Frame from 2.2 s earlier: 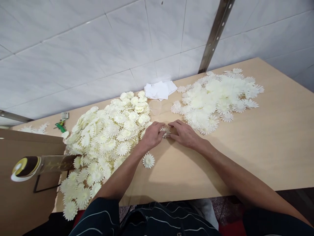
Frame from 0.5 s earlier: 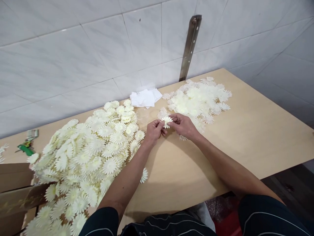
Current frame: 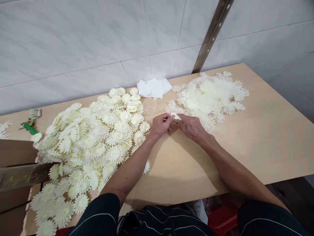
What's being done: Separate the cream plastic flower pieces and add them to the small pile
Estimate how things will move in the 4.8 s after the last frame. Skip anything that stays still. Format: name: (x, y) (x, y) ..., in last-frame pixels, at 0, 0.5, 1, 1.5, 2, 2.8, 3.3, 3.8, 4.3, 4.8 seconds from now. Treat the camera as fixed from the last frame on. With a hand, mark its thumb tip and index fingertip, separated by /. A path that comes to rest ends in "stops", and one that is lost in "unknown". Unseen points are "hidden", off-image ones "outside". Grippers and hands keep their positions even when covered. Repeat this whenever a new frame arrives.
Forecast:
cream plastic flower piece: (175, 117) (177, 117) (174, 118) (184, 111) (194, 103) (187, 107) (170, 111) (176, 113) (176, 112) (174, 115)
left hand: (177, 115)/(173, 122) (177, 114)/(171, 121) (180, 116)/(172, 122) (181, 116)/(178, 120) (177, 116)/(176, 117) (178, 117)/(177, 117) (174, 112)/(169, 115) (174, 113)/(168, 113) (176, 113)/(171, 112) (176, 112)/(169, 117)
right hand: (175, 119)/(174, 121) (172, 122)/(175, 106) (173, 118)/(166, 112) (197, 90)/(195, 105) (191, 96)/(198, 92) (181, 96)/(182, 106) (170, 122)/(164, 103) (171, 119)/(169, 107) (175, 114)/(172, 108) (176, 115)/(170, 107)

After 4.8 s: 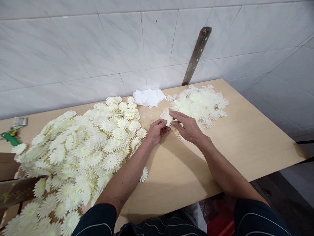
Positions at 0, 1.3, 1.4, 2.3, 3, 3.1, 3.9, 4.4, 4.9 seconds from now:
cream plastic flower piece: (169, 121) (180, 122) (189, 118) (173, 122) (177, 123) (177, 123) (180, 127) (178, 126) (173, 125)
left hand: (171, 118)/(165, 124) (172, 119)/(173, 123) (171, 119)/(173, 123) (172, 118)/(169, 124) (173, 123)/(174, 124) (174, 123)/(175, 124) (173, 119)/(176, 124) (173, 120)/(175, 126) (175, 121)/(172, 124)
right hand: (172, 122)/(166, 114) (178, 115)/(177, 118) (185, 111)/(182, 119) (172, 123)/(168, 116) (174, 118)/(174, 125) (176, 117)/(177, 127) (180, 115)/(178, 126) (173, 121)/(171, 124) (175, 127)/(167, 115)

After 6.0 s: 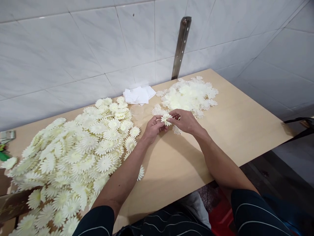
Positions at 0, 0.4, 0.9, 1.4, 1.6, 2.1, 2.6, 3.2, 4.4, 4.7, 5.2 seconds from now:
left hand: (168, 122)/(163, 118) (168, 118)/(164, 120) (164, 114)/(163, 120) (164, 115)/(163, 124) (164, 115)/(163, 123) (167, 118)/(166, 113) (163, 116)/(160, 120) (165, 114)/(162, 120) (163, 114)/(162, 118) (164, 115)/(162, 122) (165, 117)/(163, 122)
right hand: (167, 119)/(168, 116) (168, 116)/(173, 121) (166, 113)/(170, 117) (163, 119)/(163, 115) (162, 120)/(165, 124) (165, 116)/(172, 124) (162, 121)/(161, 113) (162, 118)/(165, 123) (167, 114)/(167, 115) (165, 119)/(164, 121) (168, 118)/(166, 121)

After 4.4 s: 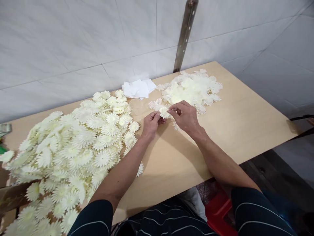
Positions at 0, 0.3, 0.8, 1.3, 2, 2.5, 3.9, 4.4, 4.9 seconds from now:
right hand: (168, 109)/(168, 110) (166, 114)/(164, 116) (168, 113)/(167, 116) (168, 113)/(167, 115) (166, 114)/(165, 117) (167, 115)/(166, 116) (161, 114)/(163, 117) stops

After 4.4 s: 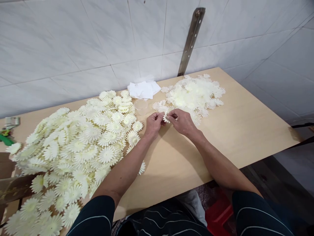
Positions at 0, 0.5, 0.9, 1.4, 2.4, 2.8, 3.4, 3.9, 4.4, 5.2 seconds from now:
cream plastic flower piece: (166, 117) (166, 118) (168, 117) (168, 118) (173, 119) (171, 116) (171, 116) (169, 117) (169, 117) (172, 116)
left hand: (166, 110)/(164, 116) (167, 111)/(164, 117) (168, 111)/(165, 115) (169, 112)/(165, 117) (171, 114)/(169, 113) (172, 113)/(167, 117) (171, 113)/(165, 115) (170, 113)/(166, 116) (170, 112)/(168, 115) (174, 115)/(169, 114)
right hand: (167, 116)/(168, 118) (165, 116)/(167, 118) (169, 114)/(168, 118) (165, 116)/(169, 119) (166, 119)/(172, 120) (165, 115)/(173, 117) (166, 114)/(178, 120) (165, 112)/(176, 120) (166, 111)/(176, 120) (168, 110)/(179, 119)

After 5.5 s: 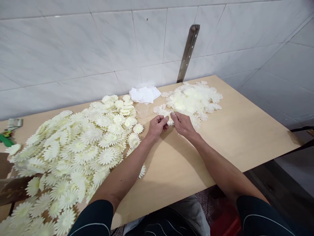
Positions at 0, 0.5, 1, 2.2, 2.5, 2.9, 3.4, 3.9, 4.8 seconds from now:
cream plastic flower piece: (170, 120) (168, 119) (167, 120) (181, 116) (187, 118) (171, 118) (170, 117) (168, 119) (170, 120)
left hand: (172, 115)/(166, 122) (168, 112)/(163, 120) (168, 110)/(168, 119) (169, 112)/(167, 120) stops
right hand: (169, 112)/(174, 122) (164, 121)/(163, 116) (168, 115)/(171, 126) (176, 107)/(177, 109) (185, 96)/(185, 114) (171, 120)/(168, 110) (168, 118)/(171, 113) (168, 117)/(168, 116) (171, 117)/(172, 119)

